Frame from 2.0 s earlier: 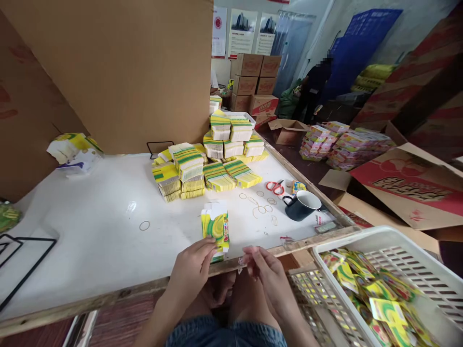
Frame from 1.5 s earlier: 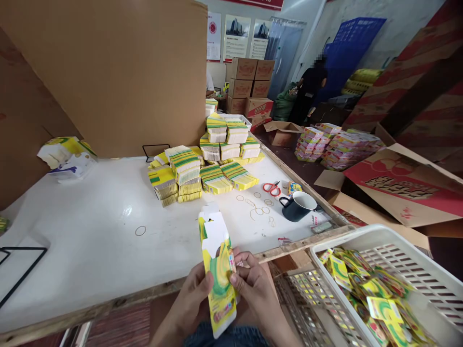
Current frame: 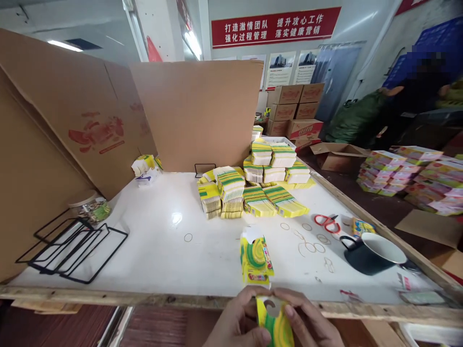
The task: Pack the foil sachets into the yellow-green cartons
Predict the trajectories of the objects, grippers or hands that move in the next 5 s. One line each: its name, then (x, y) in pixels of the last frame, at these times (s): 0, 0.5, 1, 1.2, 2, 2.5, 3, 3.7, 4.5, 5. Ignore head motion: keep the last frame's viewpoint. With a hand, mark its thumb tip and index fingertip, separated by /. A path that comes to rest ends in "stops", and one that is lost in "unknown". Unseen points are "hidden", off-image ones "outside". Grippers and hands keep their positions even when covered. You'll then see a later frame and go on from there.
yellow-green carton: (274, 326) (274, 332) (359, 329) outside hidden hidden hidden hidden hidden hidden
yellow-green carton: (256, 254) (256, 254) (256, 254) (258, 257) (270, 297) (272, 299) (270, 294) (281, 324) (298, 341) outside
left hand: (272, 338)/(275, 292) (272, 317)/(273, 285) (288, 305)/(283, 268) (264, 286)/(270, 268) (264, 291)/(273, 273) (271, 297)/(277, 282) (264, 294)/(250, 259) (277, 318)/(278, 292) (296, 329)/(291, 291) (257, 278)/(266, 271)

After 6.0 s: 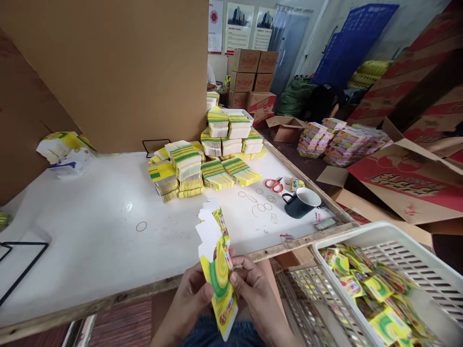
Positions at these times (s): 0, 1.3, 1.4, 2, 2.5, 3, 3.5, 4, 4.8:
yellow-green carton: (219, 280) (227, 300) (224, 288) (228, 289) (415, 285) hidden hidden hidden hidden
yellow-green carton: (213, 228) (213, 228) (213, 228) (213, 228) (213, 229) (235, 247) (221, 280) (224, 270) (222, 264)
left hand: (212, 289)/(227, 258) (223, 288)/(224, 258) (221, 283)/(224, 260) (226, 280)/(224, 257) (215, 256)/(219, 238) (219, 271)/(234, 263) (211, 273)/(226, 253) (220, 262)/(225, 247) (219, 266)/(205, 240)
right hand: (230, 272)/(225, 267) (243, 265)/(230, 255) (240, 266)/(226, 259) (229, 267)/(227, 253) (309, 245)/(293, 252) (244, 252)/(232, 258) (227, 285)/(213, 278) (229, 269)/(229, 283) (230, 270)/(230, 259)

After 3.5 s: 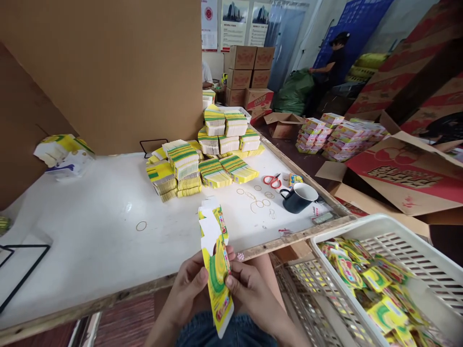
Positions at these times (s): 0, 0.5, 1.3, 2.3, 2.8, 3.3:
yellow-green carton: (218, 275) (222, 265) (220, 260) (227, 282) (228, 287) (392, 267)
left hand: (208, 268)/(224, 248) (218, 258)/(223, 243) (217, 262)/(204, 237) (224, 277)/(225, 253) (224, 278)/(223, 248) (220, 256)/(219, 228)
right hand: (224, 279)/(211, 273) (227, 264)/(227, 278) (228, 265)/(228, 255) (243, 255)/(232, 263) (231, 266)/(226, 253) (322, 244)/(291, 237)

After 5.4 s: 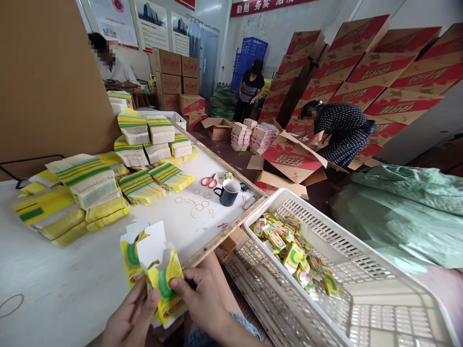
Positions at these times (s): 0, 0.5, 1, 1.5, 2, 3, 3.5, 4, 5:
yellow-green carton: (164, 281) (166, 278) (174, 311) (168, 303) (171, 307) (276, 229) (291, 224) (270, 221) (203, 251)
left hand: (158, 287)/(158, 271) (165, 281)/(149, 266) (167, 301)/(161, 268) (167, 290)/(162, 275) (165, 292)/(157, 270) (190, 282)/(185, 258) unknown
right hand: (169, 279)/(165, 295) (175, 280)/(175, 270) (180, 276)/(174, 274) (198, 257)/(190, 257) (174, 288)/(173, 263) (272, 229)/(270, 228) (280, 221)/(282, 218) (266, 231)/(276, 219) (201, 259)/(210, 241)

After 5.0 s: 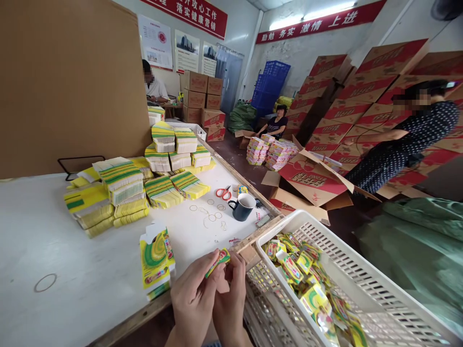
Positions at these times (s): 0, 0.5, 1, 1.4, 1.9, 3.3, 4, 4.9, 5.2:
yellow-green carton: (156, 255) (156, 255) (156, 255) (158, 257) (166, 271) (155, 314) (166, 290) (171, 306) (173, 305)
left hand: (217, 270)/(220, 254) (209, 273)/(217, 256) (181, 276)/(174, 245) (157, 283)/(163, 263) (160, 313)/(170, 296) (144, 304)/(167, 283) (157, 292)/(146, 267) (165, 302)/(168, 275) (166, 301)/(170, 269)

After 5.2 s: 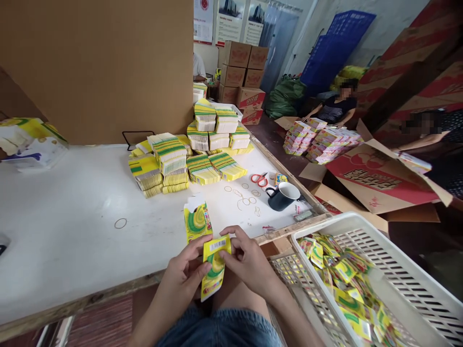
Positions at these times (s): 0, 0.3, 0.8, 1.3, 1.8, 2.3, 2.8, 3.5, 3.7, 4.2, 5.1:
yellow-green carton: (198, 220) (198, 220) (198, 220) (197, 224) (209, 236) (205, 265) (203, 261) (218, 283) (218, 280) (220, 272) hidden
left hand: (213, 263)/(214, 238) (213, 260)/(213, 237) (217, 263)/(220, 258) (197, 249)/(202, 234) (200, 258)/(211, 251) (196, 259)/(216, 242) (204, 254)/(211, 249) (215, 279)/(209, 252) (214, 273)/(208, 241) (219, 265)/(220, 242) (192, 250)/(197, 238)
right hand: (222, 253)/(218, 238) (225, 246)/(221, 235) (225, 256)/(222, 255) (288, 242)/(288, 237) (230, 243)/(217, 252) (219, 263)/(220, 260) (213, 265)/(209, 265) (227, 255)/(223, 255) (230, 250)/(224, 236) (223, 259)/(222, 242) (285, 241)/(282, 234)

